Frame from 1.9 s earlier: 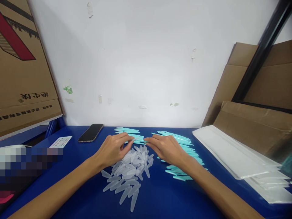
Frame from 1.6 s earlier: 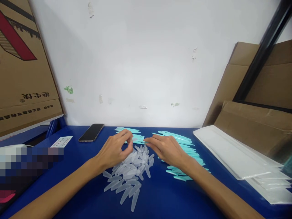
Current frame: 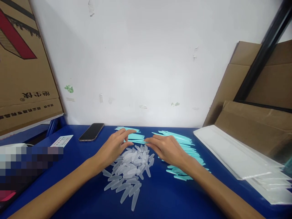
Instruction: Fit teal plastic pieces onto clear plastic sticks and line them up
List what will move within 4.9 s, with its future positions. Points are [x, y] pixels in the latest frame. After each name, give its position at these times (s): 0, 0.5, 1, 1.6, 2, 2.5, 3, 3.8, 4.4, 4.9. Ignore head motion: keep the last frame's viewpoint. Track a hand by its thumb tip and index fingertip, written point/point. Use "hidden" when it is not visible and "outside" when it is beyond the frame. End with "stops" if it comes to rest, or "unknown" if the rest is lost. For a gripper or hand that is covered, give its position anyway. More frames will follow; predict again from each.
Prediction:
clear plastic cap: hidden hidden [128, 139] [98, 164] [103, 157] [105, 156] [110, 146] [117, 134] [129, 140] [133, 144]
left hand: [132, 141]/[137, 131] [129, 142]/[139, 132] [130, 139]/[137, 129] [103, 168]/[105, 157] [97, 162]/[105, 155] [100, 159]/[101, 159] [115, 148]/[110, 148] [119, 138]/[121, 136] [127, 140]/[131, 139] [131, 146]/[136, 143]

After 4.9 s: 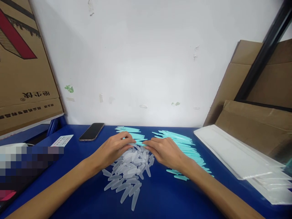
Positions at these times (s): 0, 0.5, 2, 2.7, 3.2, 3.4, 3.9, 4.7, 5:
teal plastic piece: [141, 144] [140, 148] [142, 141] [132, 135] [134, 137] [134, 137] [136, 139] hidden hidden
left hand: [131, 146]/[137, 143] [133, 148]/[140, 143] [132, 144]/[136, 141] [124, 136]/[126, 138] [125, 138]/[127, 139] [125, 140]/[127, 140] [126, 143]/[126, 142] [131, 146]/[138, 148] [134, 147]/[136, 149]
right hand: [147, 147]/[144, 145] [146, 150]/[141, 148] [151, 144]/[147, 142] [156, 136]/[150, 129] [156, 137]/[150, 134] [157, 137]/[151, 134] [161, 139]/[159, 140] [166, 145]/[167, 146] [166, 143]/[166, 144]

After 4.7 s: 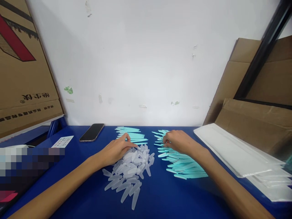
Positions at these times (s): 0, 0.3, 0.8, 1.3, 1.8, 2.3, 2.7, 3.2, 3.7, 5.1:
teal plastic piece: hidden [163, 139] [160, 130] [145, 139] [144, 140] [142, 143] [138, 149] [139, 140] [134, 141] [135, 144]
clear plastic cap: hidden [134, 150] [135, 149] [133, 137] [136, 139] [136, 143] [133, 149] [132, 141] [124, 141] hidden
left hand: [130, 146]/[138, 148] [134, 147]/[135, 149] [134, 147]/[133, 149] [133, 137]/[136, 136] [137, 138]/[133, 137] [140, 143]/[137, 144] [140, 152]/[138, 159] [137, 142]/[135, 150] [126, 137]/[123, 145] [126, 145]/[124, 145]
right hand: [165, 145]/[166, 146] [165, 143]/[165, 144] [161, 133]/[160, 130] [155, 140]/[145, 136] [149, 143]/[149, 143] [145, 146]/[141, 140] [152, 155]/[134, 138] [148, 144]/[142, 137] [157, 132]/[156, 136] [158, 146]/[159, 145]

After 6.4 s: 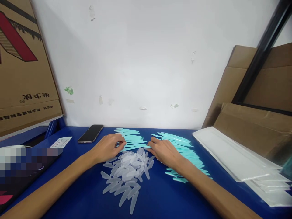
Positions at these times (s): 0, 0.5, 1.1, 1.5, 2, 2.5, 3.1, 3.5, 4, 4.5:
teal plastic piece: [147, 147] [144, 149] [146, 142] [146, 142] [143, 141] [143, 141] [140, 143] [141, 146] [140, 146] [130, 137]
clear plastic cap: [118, 144] [135, 148] [123, 138] [129, 139] [136, 139] [136, 140] [137, 142] [135, 147] hidden hidden
left hand: [126, 143]/[124, 148] [139, 148]/[142, 144] [130, 135]/[129, 135] [130, 138]/[133, 128] [133, 140]/[139, 136] [133, 140]/[138, 137] [135, 143]/[141, 140] [137, 148]/[140, 147] [137, 147]/[142, 145] [119, 135]/[121, 135]
right hand: [148, 149]/[151, 149] [143, 150]/[140, 146] [150, 146]/[143, 133] [146, 147]/[143, 133] [148, 143]/[142, 139] [149, 144]/[141, 138] [148, 147]/[138, 139] [145, 149]/[138, 140] [144, 149]/[137, 142] [156, 140]/[148, 137]

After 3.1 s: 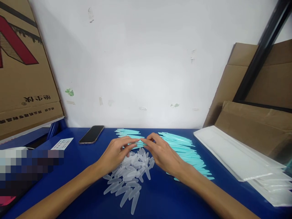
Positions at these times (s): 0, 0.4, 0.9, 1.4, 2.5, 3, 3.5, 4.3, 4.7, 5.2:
teal plastic piece: [141, 143] [141, 147] [140, 146] [130, 137] hidden hidden hidden hidden hidden hidden
teal plastic piece: hidden hidden hidden hidden hidden hidden [155, 136] [144, 140] stops
teal plastic piece: hidden hidden hidden hidden hidden hidden [158, 134] [148, 138] [149, 139] [151, 140]
clear plastic cap: hidden hidden hidden hidden [131, 153] [127, 154] [127, 147] [131, 143] [133, 141] [134, 140]
left hand: [135, 143]/[141, 140] [138, 149]/[141, 147] [137, 147]/[142, 145] [120, 136]/[121, 136] [131, 151]/[131, 154] [129, 154]/[127, 157] [132, 147]/[129, 150] [133, 143]/[132, 145] [133, 143]/[131, 142] [132, 141]/[132, 138]
right hand: [148, 147]/[138, 139] [145, 149]/[138, 140] [145, 149]/[138, 142] [156, 140]/[148, 137] [168, 142]/[167, 143] [167, 139]/[167, 139] [160, 136]/[157, 134] [152, 142]/[146, 138] [150, 141]/[145, 139] [149, 139]/[144, 138]

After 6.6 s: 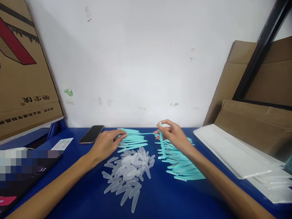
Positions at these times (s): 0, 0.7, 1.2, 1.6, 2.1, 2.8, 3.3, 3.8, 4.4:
teal plastic piece: [162, 141] [161, 132] [152, 138] [146, 142] [141, 144] [140, 150] [136, 134] [134, 145] [136, 145]
clear plastic cap: hidden hidden [115, 157] [127, 142] [132, 144] [135, 149] [125, 135] hidden hidden
left hand: [126, 136]/[127, 135] [122, 149]/[117, 153] [115, 157]/[110, 160] [129, 142]/[130, 143] [133, 144]/[134, 144] [135, 147]/[137, 153] [124, 135]/[125, 137] [123, 141]/[122, 142] [129, 147]/[127, 147]
right hand: [158, 126]/[158, 127] [158, 128]/[154, 129] [151, 139]/[148, 138] [149, 143]/[146, 142] [148, 145]/[144, 143] [143, 151]/[138, 147] [155, 135]/[150, 131] [152, 140]/[146, 141] [151, 143]/[146, 143]

